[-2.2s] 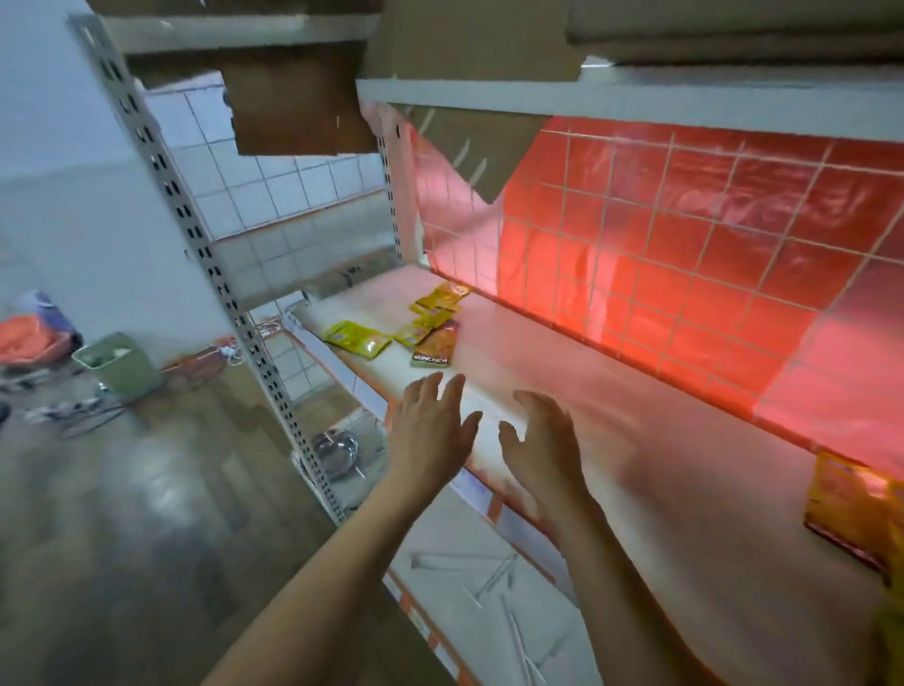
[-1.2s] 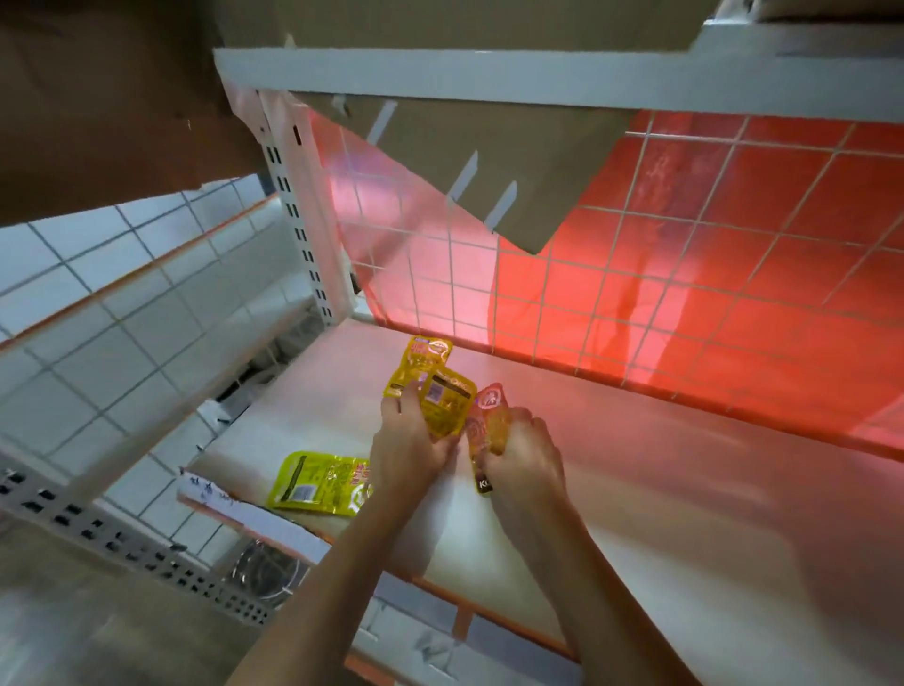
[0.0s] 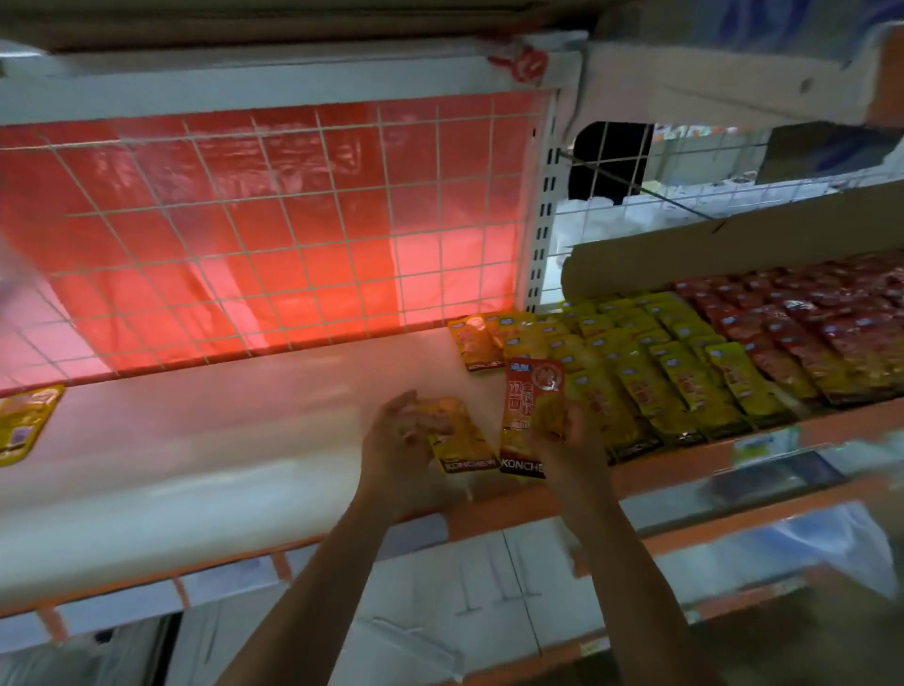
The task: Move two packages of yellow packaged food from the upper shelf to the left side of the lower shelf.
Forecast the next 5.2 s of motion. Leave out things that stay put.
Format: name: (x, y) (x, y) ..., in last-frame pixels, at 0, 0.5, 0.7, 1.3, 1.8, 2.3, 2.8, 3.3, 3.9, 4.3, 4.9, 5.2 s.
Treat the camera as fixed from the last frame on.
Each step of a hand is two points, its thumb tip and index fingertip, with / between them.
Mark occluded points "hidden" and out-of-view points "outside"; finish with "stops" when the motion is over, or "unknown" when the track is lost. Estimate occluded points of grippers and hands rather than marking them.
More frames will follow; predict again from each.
yellow snack packet: (458, 434) (471, 398) (483, 375) (480, 351) stops
red snack packet: (531, 416) (579, 414) (583, 388) (572, 346) (593, 344) (718, 320) (801, 313) (827, 336) (819, 364) (791, 352) hidden hidden
left hand: (430, 441)/(433, 412) (458, 409)/(471, 397) (487, 381)/(478, 360) (484, 359)/(466, 338) (549, 338)/(541, 311) (701, 302)/(687, 262) (792, 319)/(782, 300) (814, 322)/(788, 293) (819, 359)/(775, 318) (783, 344)/(769, 318) (557, 383)/(534, 347) (378, 426)/(343, 385)
right hand: (523, 434)/(533, 420) (566, 431)/(575, 405) (566, 400)/(581, 373) (561, 358)/(572, 336) (585, 353)/(597, 334) (720, 335)/(713, 308) (818, 311)/(824, 290) (834, 326)/(842, 317) (825, 360)/(841, 354) (800, 330)/(789, 318) (575, 372)/(559, 353) (398, 428)/(387, 401)

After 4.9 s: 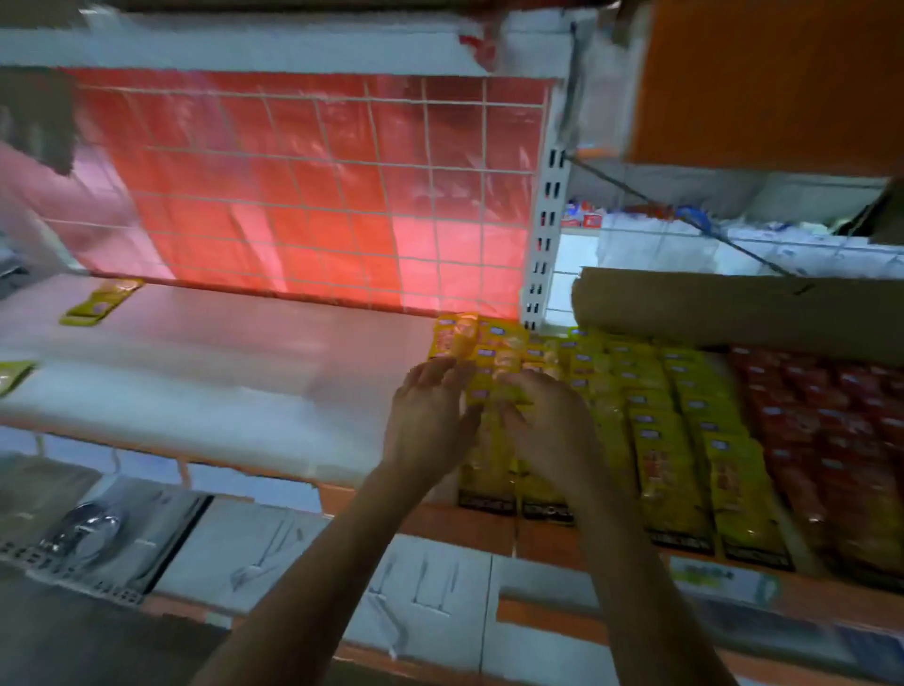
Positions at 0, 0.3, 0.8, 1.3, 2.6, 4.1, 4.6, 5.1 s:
yellow-green snack packet: (10, 376) (10, 376) (10, 376) (16, 373) (181, 359) (448, 373) (446, 359) (444, 343)
yellow snack packet: (102, 301) (102, 301) (102, 301) (95, 298) (255, 391) (496, 395) (456, 379) (445, 396)
left hand: (476, 405)/(471, 361) (280, 384)/(269, 338) (68, 382)/(37, 357) (31, 358)/outside (153, 390)/(152, 381) (440, 369)/(428, 345) (440, 380)/(433, 344) (439, 384)/(422, 366)
right hand: (495, 401)/(491, 375) (294, 393)/(303, 366) (95, 380)/(105, 355) (50, 326)/(67, 301) (226, 404)/(239, 374) (498, 380)/(507, 359) (465, 369)/(474, 346) (486, 389)/(495, 357)

